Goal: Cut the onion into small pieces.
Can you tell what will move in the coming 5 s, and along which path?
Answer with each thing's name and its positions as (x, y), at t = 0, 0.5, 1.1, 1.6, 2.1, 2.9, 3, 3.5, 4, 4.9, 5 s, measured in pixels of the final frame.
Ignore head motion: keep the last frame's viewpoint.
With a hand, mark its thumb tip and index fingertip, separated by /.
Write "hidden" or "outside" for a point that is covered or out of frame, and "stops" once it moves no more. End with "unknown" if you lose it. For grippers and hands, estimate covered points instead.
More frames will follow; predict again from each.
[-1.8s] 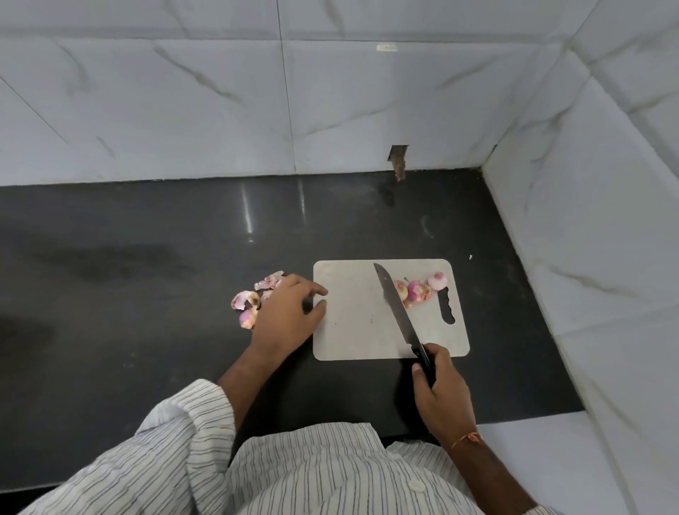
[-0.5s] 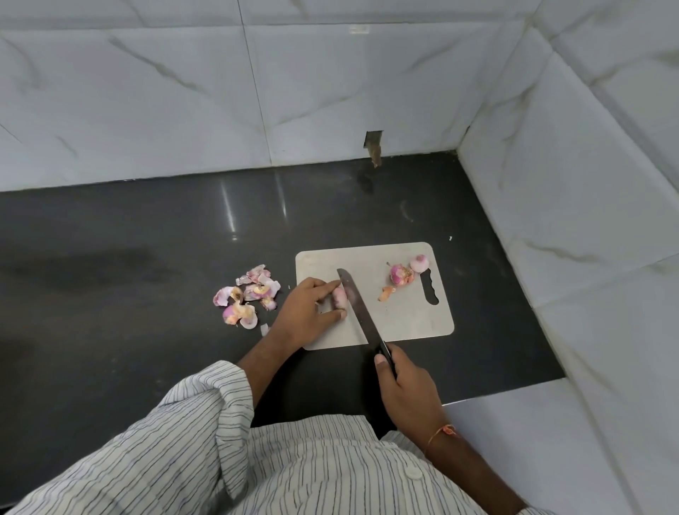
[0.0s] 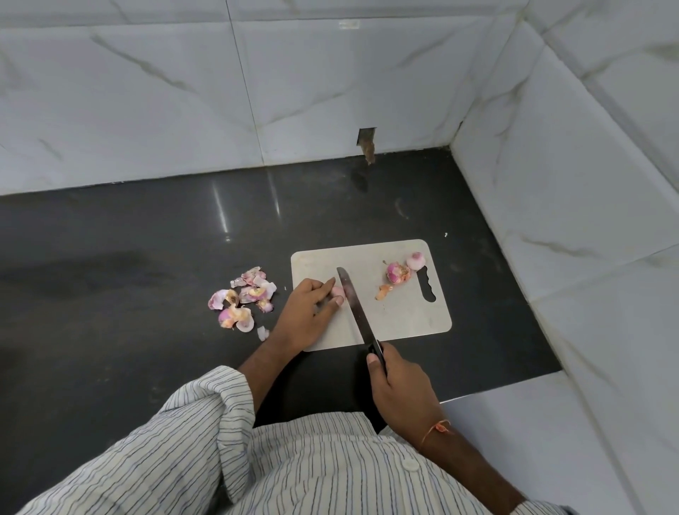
black-handled kitchen knife: (363, 321) (363, 318) (354, 306) (352, 302) (354, 313) (371, 350) (374, 350) (376, 342) (382, 326) (354, 325) (355, 326)
left hand: (338, 297)/(332, 278) (340, 301)/(334, 286) (342, 302)/(336, 289) (342, 303)/(335, 290) (342, 303)/(337, 290) (341, 301)/(332, 292) (341, 300)/(332, 292) (342, 318)/(336, 288) (333, 310)/(330, 285) stops
right hand: (370, 353)/(371, 362) (369, 346)/(372, 353) (360, 334)/(367, 343) (356, 333)/(363, 338) (359, 343)/(365, 349) (380, 385)/(385, 386) (384, 384)/(389, 386) (385, 377)/(389, 383) (386, 364)/(391, 362) (362, 367)/(368, 363) (362, 367)/(368, 365)

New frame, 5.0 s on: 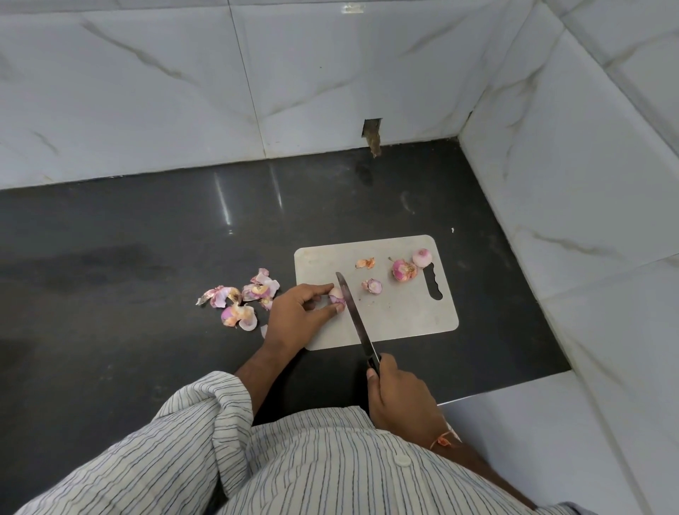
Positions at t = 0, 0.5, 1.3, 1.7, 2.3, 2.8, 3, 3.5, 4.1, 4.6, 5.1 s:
black-handled kitchen knife: (360, 325) (347, 304) (360, 308) (350, 309) (347, 300) (359, 312) (363, 306) (352, 311) (349, 311) (378, 340) (373, 316)
right hand: (367, 368)/(373, 364) (356, 340)/(362, 339) (364, 344)/(370, 346) (357, 341)/(363, 347) (354, 330)/(359, 334) (365, 344)/(370, 347) (369, 341)/(374, 344) (360, 347)/(367, 352) (355, 341)/(360, 347) (389, 378)/(392, 374) (393, 344)/(394, 331)

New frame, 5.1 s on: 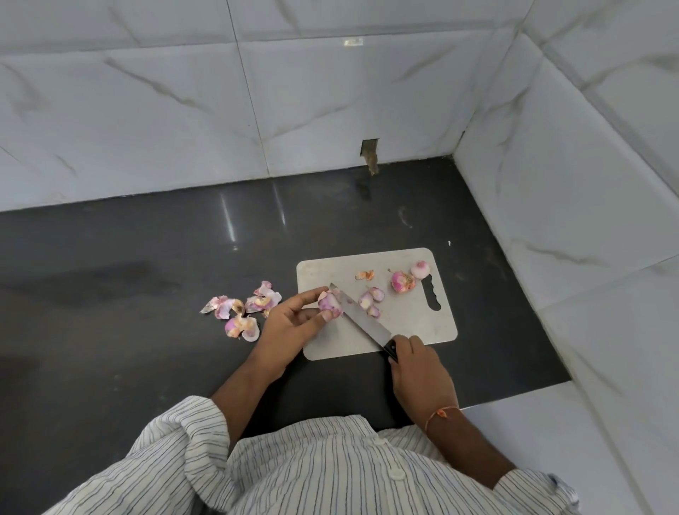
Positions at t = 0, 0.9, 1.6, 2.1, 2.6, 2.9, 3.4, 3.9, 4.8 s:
black-handled kitchen knife: (372, 327) hidden hidden hidden hidden hidden (366, 344) (373, 323) (351, 322)
small pink-purple onion: (329, 304) (334, 312) (304, 322) (302, 321) (321, 319) (325, 326) (331, 320) (332, 318) (332, 313)
left hand: (329, 315)/(326, 291) (331, 327)/(329, 299) (275, 299)/(281, 295) (253, 306)/(260, 295) (257, 326)/(280, 317) (319, 335)/(319, 305) (330, 331)/(330, 313) (329, 332)/(326, 313) (333, 322)/(328, 312)
right hand: (392, 354)/(393, 342) (340, 308)/(340, 302) (300, 320)/(303, 308) (299, 320)/(298, 311) (320, 320)/(322, 305) (327, 332)/(329, 304) (372, 352)/(388, 339) (387, 347)/(386, 352) (360, 351)/(361, 357)

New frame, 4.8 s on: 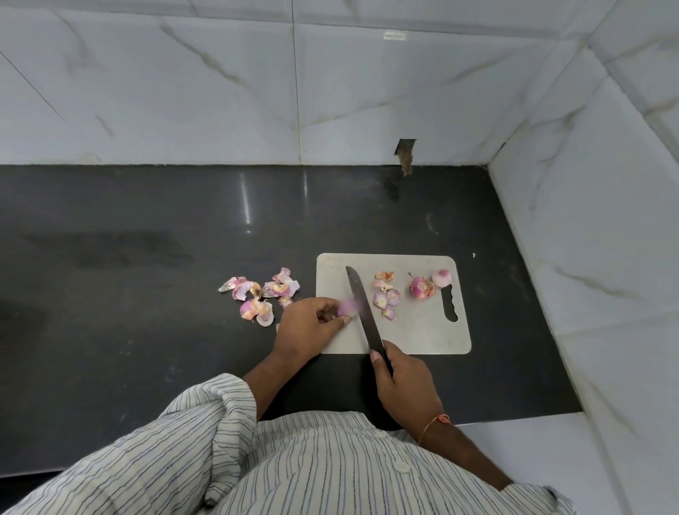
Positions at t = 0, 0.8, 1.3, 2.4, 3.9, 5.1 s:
black-handled kitchen knife: (368, 321) (370, 324) (366, 317) (360, 279) stops
left hand: (349, 318)/(344, 307) (345, 326)/(347, 313) (351, 320)/(344, 309) (339, 311)/(337, 296) (349, 331)/(337, 308) (340, 325)/(329, 306)
right hand: (373, 352)/(373, 358) (379, 335)/(386, 355) (365, 337)/(369, 352) (355, 315)/(351, 291) (353, 307)/(340, 296) (346, 317)/(332, 301)

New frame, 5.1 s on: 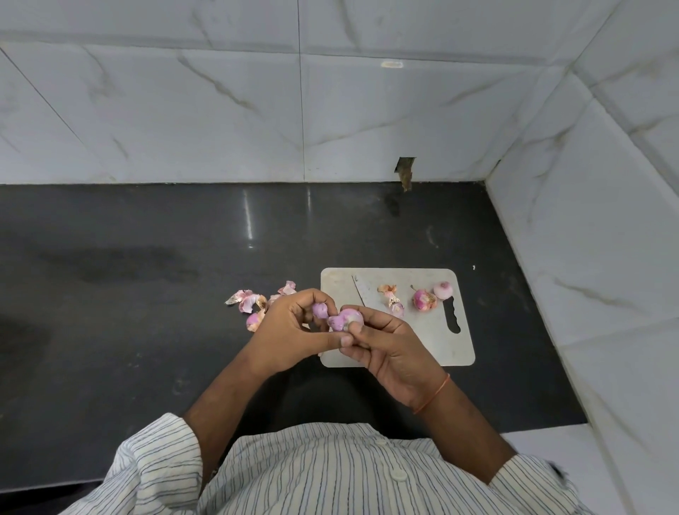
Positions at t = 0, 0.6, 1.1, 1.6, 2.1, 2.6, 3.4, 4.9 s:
small pink-purple onion: (350, 320) (357, 319) (351, 314) (355, 307) (337, 320) (340, 318) (418, 278) (423, 280)
small red onion with brown skin: (424, 301) (424, 301) (424, 301) (424, 301) (424, 301) (424, 301) (424, 301) (365, 329)
purple onion peel: hidden (319, 316) (318, 314) (307, 314) (282, 309) stops
left hand: (346, 335)/(335, 316) (344, 321)/(340, 316) (356, 335)/(337, 317) (332, 321)/(322, 319) (292, 319)/(293, 300) (307, 314)/(309, 297) (321, 329)/(328, 321) (373, 349)/(363, 316)
right hand: (352, 327)/(338, 312) (355, 318)/(348, 308) (351, 316)/(339, 309) (354, 310)/(352, 296) (335, 322)/(338, 310) (337, 315)/(341, 306) (418, 273)/(421, 268) (358, 330)/(369, 323)

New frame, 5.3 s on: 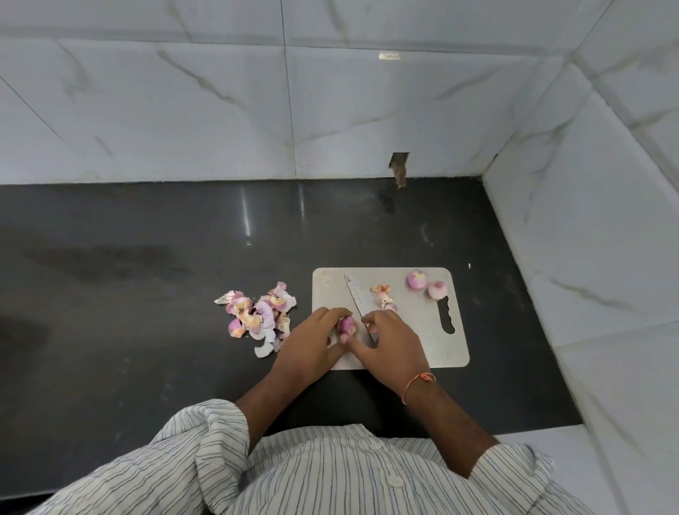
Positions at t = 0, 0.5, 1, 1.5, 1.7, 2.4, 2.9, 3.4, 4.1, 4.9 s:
black-handled kitchen knife: (361, 301) (378, 329) (387, 331) (369, 329) (359, 335) (365, 335) (364, 330) (360, 332) (375, 315) (354, 301)
left hand: (348, 340)/(349, 315) (340, 334)/(342, 311) (340, 337)/(346, 313) (340, 331)/(338, 310) (342, 331)/(337, 310) (349, 332)/(338, 311) (356, 328)/(339, 311) (345, 331)/(336, 317) (345, 328)/(340, 305) (354, 341)/(352, 313)
right hand: (345, 335)/(362, 323) (391, 367)/(401, 357) (400, 361)/(407, 352) (378, 359)/(375, 370) (373, 367)/(368, 373) (383, 365)/(384, 361) (380, 361)/(386, 371) (377, 366)/(385, 374) (389, 344)/(396, 350) (364, 314)/(356, 326)

